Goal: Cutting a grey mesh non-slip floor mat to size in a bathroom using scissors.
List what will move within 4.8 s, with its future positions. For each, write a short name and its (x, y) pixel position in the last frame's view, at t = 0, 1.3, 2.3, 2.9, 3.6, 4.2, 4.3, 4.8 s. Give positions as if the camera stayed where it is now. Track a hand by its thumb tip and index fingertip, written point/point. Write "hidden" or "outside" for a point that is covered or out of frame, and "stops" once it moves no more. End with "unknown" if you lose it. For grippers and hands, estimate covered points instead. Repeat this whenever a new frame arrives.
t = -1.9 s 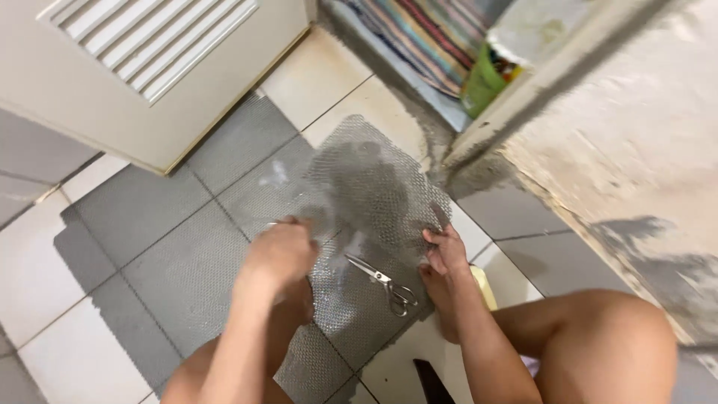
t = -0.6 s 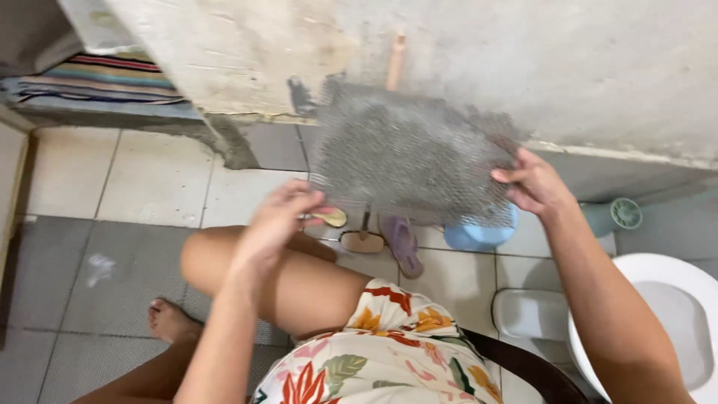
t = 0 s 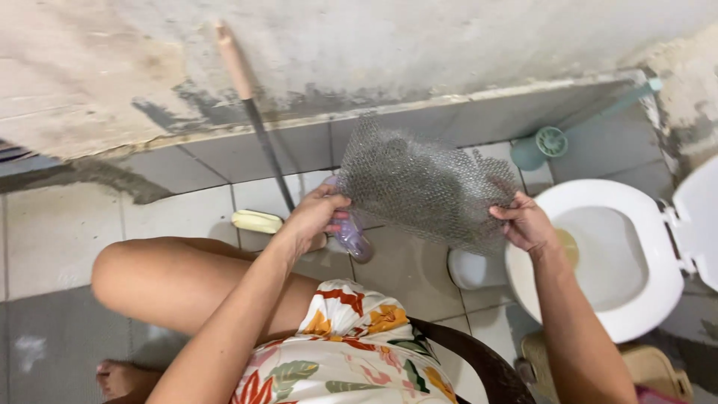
small grey mesh offcut: (426, 186) (437, 193) (389, 206) (389, 206) hidden hidden hidden hidden
silver scissors: (207, 294) (207, 294) (207, 294) (207, 294) (206, 304) (225, 275) (219, 280) (228, 282)
left hand: (350, 202)/(349, 193) (367, 206)/(355, 189) outside outside outside outside outside outside
right hand: (492, 210)/(490, 182) (448, 241)/(450, 235) (317, 172)/(315, 170) outside (217, 309)/(214, 276) (244, 290)/(247, 277) (232, 288)/(233, 264) (241, 300)/(248, 284)

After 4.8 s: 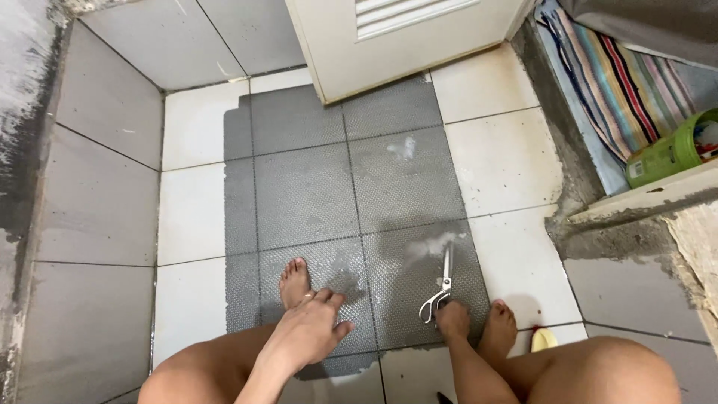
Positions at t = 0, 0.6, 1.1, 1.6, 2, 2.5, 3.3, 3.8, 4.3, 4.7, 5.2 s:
silver scissors: (444, 286) (437, 294) (434, 286) (434, 295) (435, 294) (412, 274) (433, 278) (431, 278) (427, 282) (430, 278) (440, 280)
left hand: (351, 325)/(339, 297) (351, 333)/(337, 301) (352, 349)/(343, 317) (363, 363)/(352, 327) (369, 372)/(362, 333) (351, 375)/(340, 338) (364, 358)/(353, 327) (361, 363)/(352, 329) (359, 367)/(352, 332) (366, 356)/(352, 323) (365, 348)/(351, 317)
right hand: (433, 312)/(446, 311) (438, 314)/(436, 318) (451, 308)/(445, 299) (454, 307)/(450, 323) (455, 306)/(449, 313) (428, 290)/(428, 298) (451, 300)/(450, 301) (445, 289)/(444, 299) (442, 296)/(440, 305) (445, 291)/(443, 300) (458, 293)/(453, 301)

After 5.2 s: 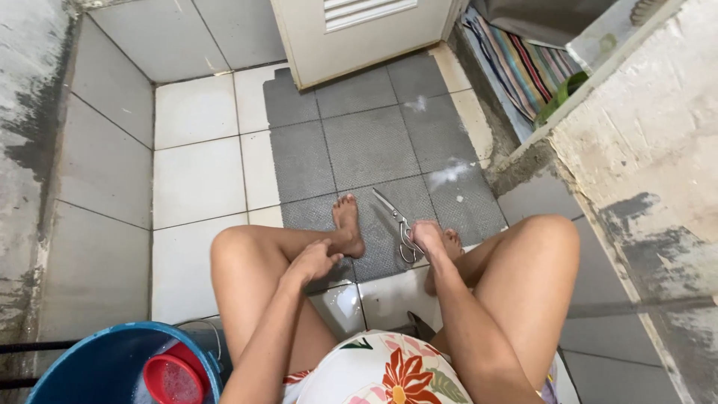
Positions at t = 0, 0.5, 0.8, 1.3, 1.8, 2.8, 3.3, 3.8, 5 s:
left hand: (341, 256)/(329, 240) (345, 263)/(338, 244) (348, 259)/(342, 239) (353, 258)/(345, 238) (353, 258)/(344, 239) (342, 266)/(333, 246) (342, 256)/(334, 236) (365, 244)/(357, 222) (361, 256)/(358, 233)
right hand: (415, 227)/(411, 233) (423, 232)/(418, 238) (424, 238)/(419, 242) (418, 237)/(417, 242) (423, 235)/(420, 240) (422, 236)/(415, 239) (404, 222)/(403, 230) (411, 228)/(410, 234) (411, 226)/(405, 231)

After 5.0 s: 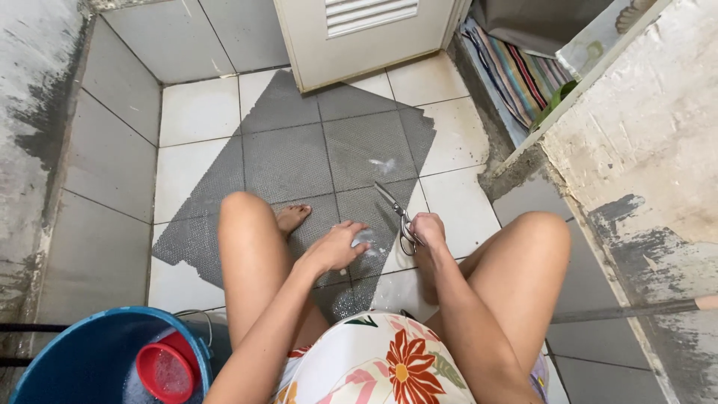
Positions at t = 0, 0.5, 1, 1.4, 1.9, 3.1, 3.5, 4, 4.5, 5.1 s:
silver scissors: (403, 215) (381, 217) (367, 199) (370, 211) (386, 200) (398, 209) (399, 199) stops
left hand: (368, 246)/(366, 225) (350, 249)/(344, 227) (331, 250)/(322, 232) (332, 249)/(322, 230) (326, 243)/(314, 225) (326, 225)/(316, 208) (324, 230)/(316, 212) (328, 235)/(320, 217) (318, 250)/(306, 234) (331, 247)/(320, 231)
right hand: (417, 224)/(411, 228) (397, 224)/(394, 225) (382, 203)/(381, 207) (386, 217)/(384, 220) (405, 213)/(401, 215) (415, 221)/(413, 223) (410, 214)/(409, 214) (415, 220)/(414, 218) (407, 217)/(407, 216) (411, 222)/(408, 219)

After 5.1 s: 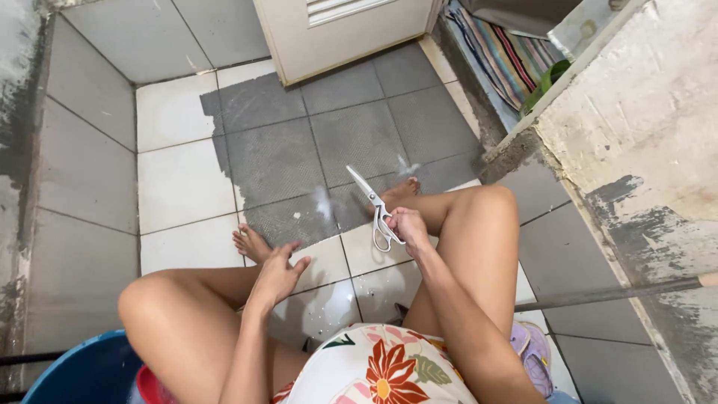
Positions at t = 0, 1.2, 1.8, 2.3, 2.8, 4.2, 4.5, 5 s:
silver scissors: (377, 204) (369, 201) (373, 201) (371, 205) (366, 205) (364, 209) (360, 207) (338, 193)
right hand: (392, 223)/(389, 221) (384, 219)/(382, 217) (387, 222)/(386, 219) (386, 227)/(384, 223) (382, 226)/(379, 223) (380, 229)/(378, 226) (372, 224)/(371, 225) (345, 220)/(346, 219)

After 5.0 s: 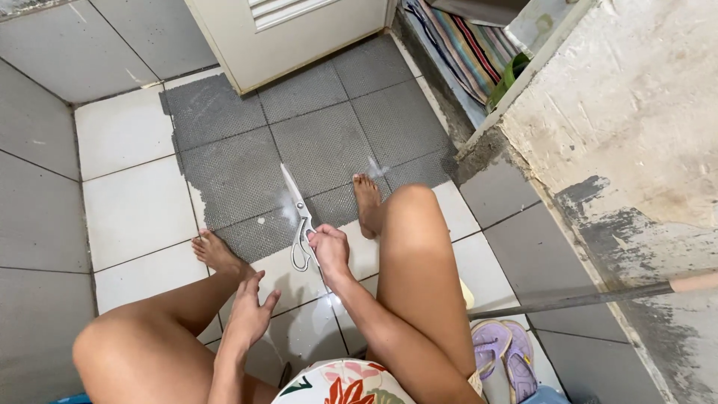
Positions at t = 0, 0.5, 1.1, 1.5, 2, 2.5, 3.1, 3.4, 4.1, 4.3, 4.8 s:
silver scissors: (302, 213) (303, 215) (307, 216) (310, 219) (298, 221) (284, 243) (245, 279) (252, 279) (260, 270) (263, 269) (280, 228)
left hand: (277, 291)/(261, 271) (283, 290)/(267, 270) (284, 289)/(269, 270) (276, 293)/(262, 274) (171, 272)/(152, 250) (121, 234)/(106, 222) (129, 239)/(114, 238) (123, 238)/(109, 236) (137, 231)/(124, 228) (140, 233)/(124, 227) (180, 241)/(166, 241)
right hand: (312, 241)/(313, 240) (313, 242)/(315, 242) (319, 244)/(320, 239) (324, 248)/(322, 242) (312, 240)/(313, 241) (297, 253)/(295, 253) (257, 282)/(258, 287) (261, 282)/(264, 288) (271, 273)/(269, 278) (274, 271)/(272, 276) (292, 225)/(288, 236)

